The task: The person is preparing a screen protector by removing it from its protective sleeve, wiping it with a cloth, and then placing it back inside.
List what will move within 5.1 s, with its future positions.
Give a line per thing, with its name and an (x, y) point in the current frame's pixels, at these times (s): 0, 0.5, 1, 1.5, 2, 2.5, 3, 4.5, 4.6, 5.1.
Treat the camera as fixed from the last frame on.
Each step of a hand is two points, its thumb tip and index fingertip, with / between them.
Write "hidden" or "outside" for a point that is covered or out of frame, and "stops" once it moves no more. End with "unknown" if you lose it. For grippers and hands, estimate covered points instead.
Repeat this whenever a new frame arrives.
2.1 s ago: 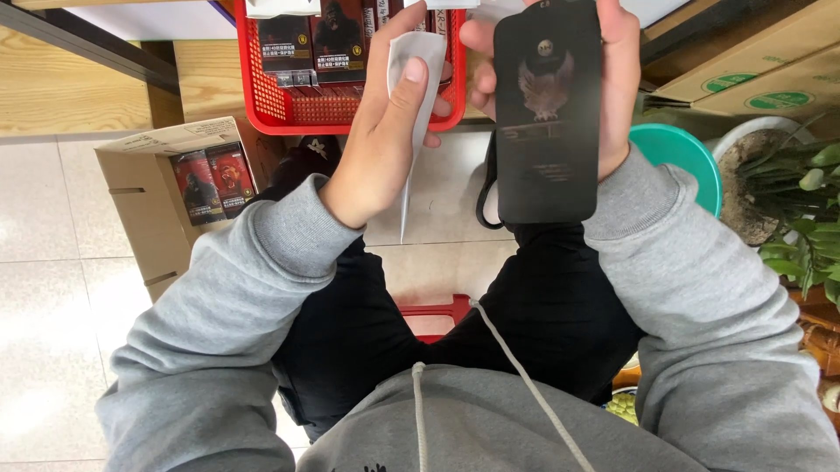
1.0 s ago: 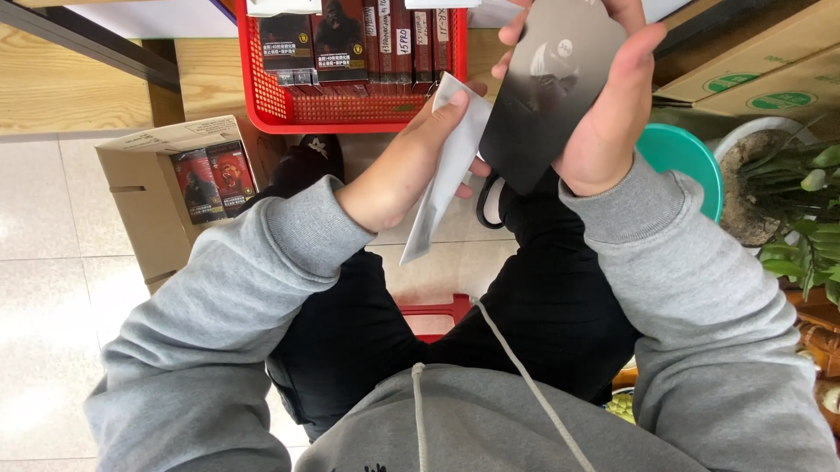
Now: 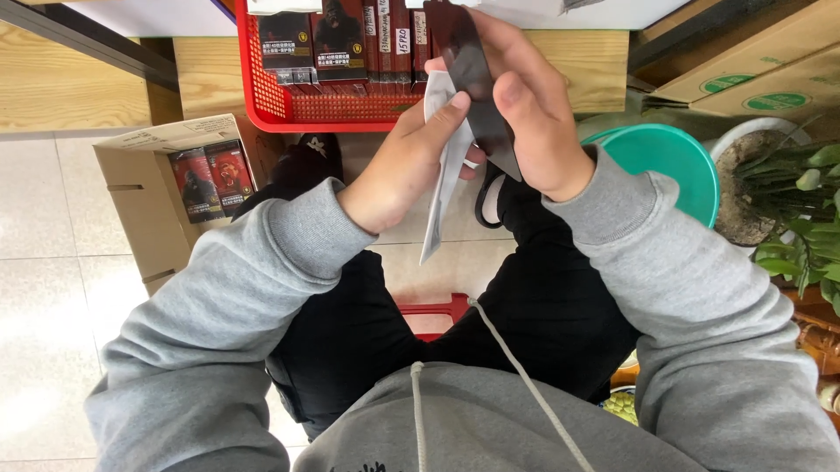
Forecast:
black glass screen protector: (475, 89) (500, 84) (552, 64) (554, 62) (546, 62) (547, 63) (561, 63) (555, 77) (566, 67) (534, 49)
white paper protector sleeve: (445, 164) (447, 163) (428, 137) (438, 130) (439, 130) (442, 130) (432, 120) (436, 142) (433, 144) (424, 101)
left hand: (465, 94)/(465, 126) (470, 98)/(475, 119) (436, 72)/(470, 79) (416, 63)/(444, 61) (435, 72)/(450, 85) (438, 73)/(445, 67) (440, 76)/(433, 102) (445, 102)/(463, 72) (449, 89)/(463, 79) (447, 91)/(456, 85)
right hand: (503, 79)/(462, 11) (544, 54)/(470, 28) (632, 4)/outside (640, 10)/(515, 16) (626, 4)/(498, 12) (629, 8)/(497, 15) (634, 27)/outside (635, 18)/(529, 10) (655, 8)/(555, 9) outside

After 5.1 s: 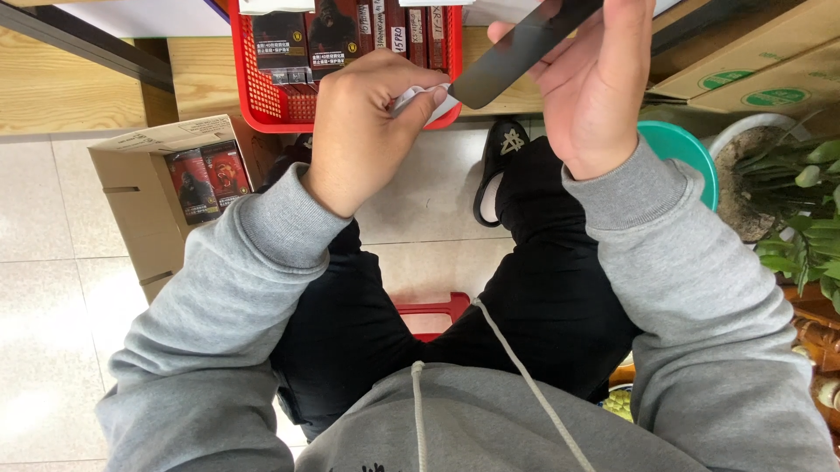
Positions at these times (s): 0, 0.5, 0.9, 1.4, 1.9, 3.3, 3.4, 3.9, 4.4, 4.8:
black glass screen protector: (528, 46) (518, 40) (502, 48) (476, 69) (452, 59) hidden hidden hidden hidden hidden
white paper protector sleeve: (417, 100) (420, 98) (417, 106) (436, 106) (419, 138) (437, 135) (436, 135) (406, 93) (419, 92) (446, 124)
left hand: (440, 89)/(450, 83) (438, 87)/(445, 76) (445, 96)/(448, 79) (447, 102)/(466, 61) (436, 75)/(452, 100) (461, 102)/(464, 80) (462, 103)/(464, 82) (379, 20)/(379, 58) (387, 32)/(407, 45) (437, 77)/(454, 84)
right hand: outside outside outside (543, 5)/outside (444, 93)/(468, 7) (460, 91)/(466, 79) (462, 91)/(466, 78) (415, 182)/(404, 171) (412, 182)/(405, 179) (464, 90)/(441, 84)

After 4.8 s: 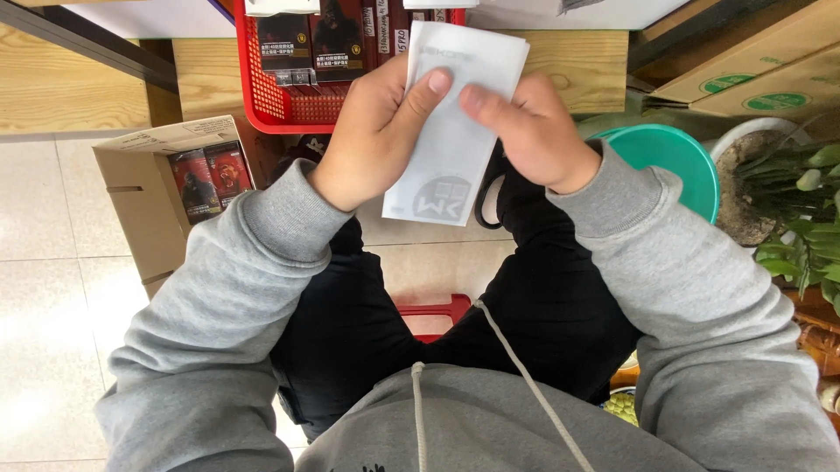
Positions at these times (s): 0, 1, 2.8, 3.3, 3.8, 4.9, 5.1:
white paper protector sleeve: (449, 125) (422, 101) outside stops
white paper protector sleeve: hidden hidden hidden hidden hidden outside (419, 18)
left hand: (441, 78)/(457, 85) (381, 20)/(396, 53) (327, 21)/(311, 14) unknown
right hand: (468, 91)/(445, 84) (435, 127)/(431, 132) (431, 144)/(426, 147) (431, 155)/(425, 148) outside/(479, 13) outside (480, 25)/(479, 37)

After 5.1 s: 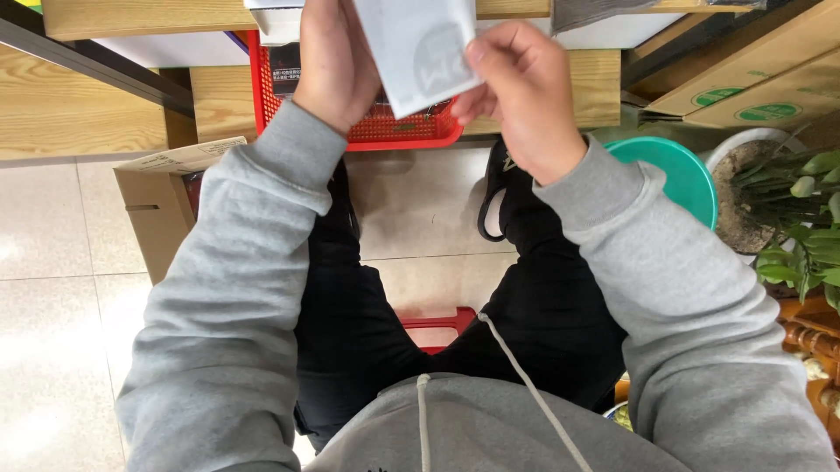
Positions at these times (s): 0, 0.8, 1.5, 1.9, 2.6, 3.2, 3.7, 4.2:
white paper protector sleeve: (417, 42) (432, 119) (436, 96) (419, 96) (477, 181) (496, 184) (498, 190) (492, 181)
black glass screen protector: hidden hidden hidden hidden (514, 83) (556, 64) (584, 62) (549, 80)
left hand: outside (370, 71)/(477, 74) (406, 75)/(470, 91) (415, 65)/(437, 53) (488, 162)/(505, 168) (490, 176)/(514, 176) (491, 179)/(514, 191) (473, 141)/(534, 154)
right hand: (472, 47)/(472, 58) (413, 189)/(417, 189) (430, 159)/(415, 150) (488, 71)/(466, 69) (570, 66)/(489, 34) (627, 17)/(513, 42) outside/(557, 3) outside/(536, 22)

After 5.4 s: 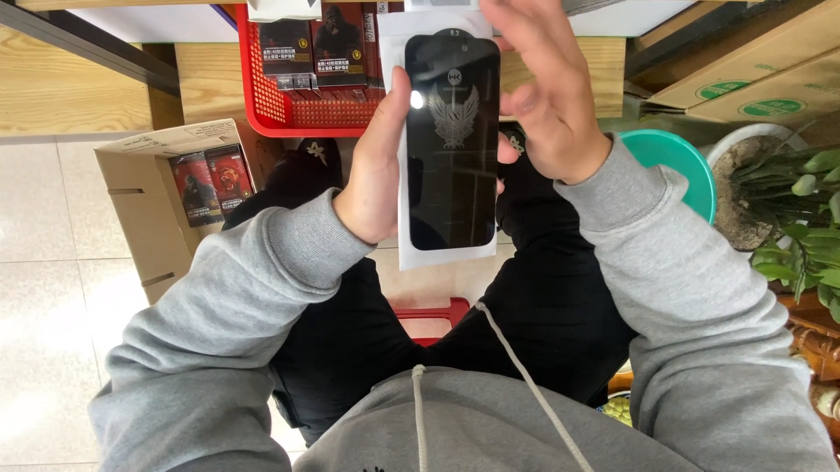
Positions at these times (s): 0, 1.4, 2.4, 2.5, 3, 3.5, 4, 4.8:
white paper protector sleeve: (444, 139) (421, 124) (416, 121) (428, 129) (431, 133) (403, 114) (434, 136) (387, 106)
black glass screen protector: (451, 139) (429, 130) (423, 127) (434, 138) (436, 142) (409, 116) (438, 149) (393, 108)
left hand: (398, 72)/(498, 91) (368, 52)/(440, 29) (367, 49)/(436, 36) (384, 57)/(442, 40) (391, 59)/(464, 66) (348, 37)/(445, 49) (398, 66)/(441, 39) (311, 30)/(436, 37)
right hand: (528, 92)/(484, 6) (474, 194)/(406, 111) (458, 209)/(391, 140) (472, 179)/(406, 104) (492, 154)/(456, 45) (424, 267)/(359, 201) (478, 163)/(422, 73) (419, 276)/(354, 207)

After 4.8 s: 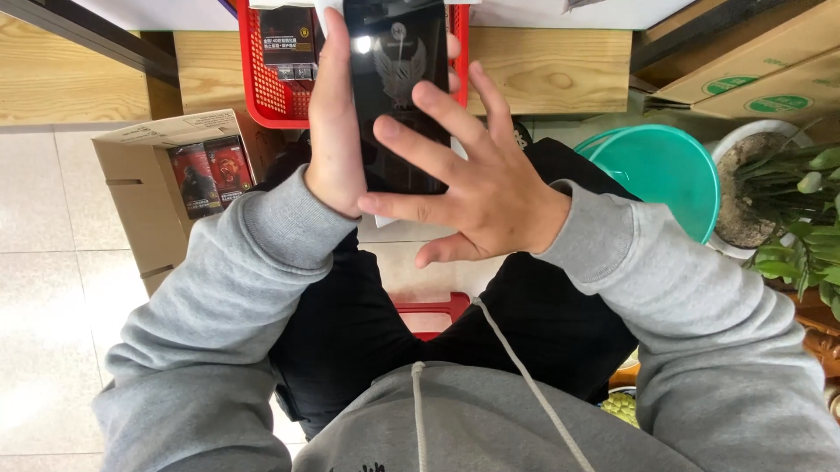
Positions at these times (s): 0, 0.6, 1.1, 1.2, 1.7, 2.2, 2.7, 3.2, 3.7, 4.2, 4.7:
white paper protector sleeve: (394, 97) (425, 117) (446, 135) (447, 135) (440, 123) (430, 116) (404, 102) (368, 78) (356, 73) (366, 79) (364, 73)
black glass screen protector: (400, 100) (431, 126) (449, 149) (450, 149) (445, 133) (439, 125) (411, 104) (365, 73) (351, 65) (385, 69) (357, 52)
left hand: (317, 17)/(445, 26) (374, 45)/(460, 44) (420, 74)/(448, 38) (421, 70)/(457, 34) (404, 56)/(496, 87) (386, 43)/(480, 56) (356, 21)/(445, 39) outside outside outside/(393, 5) outside/(382, 6)
right hand: (424, 272)/(358, 201) (441, 230)/(377, 153) (481, 159)/(434, 62) (483, 154)/(440, 53) (494, 118)/(471, 6) (507, 118)/outside (494, 192)/(454, 67) (481, 245)/(417, 142) (475, 258)/(407, 167) (455, 255)/(391, 178) (478, 230)/(423, 137)

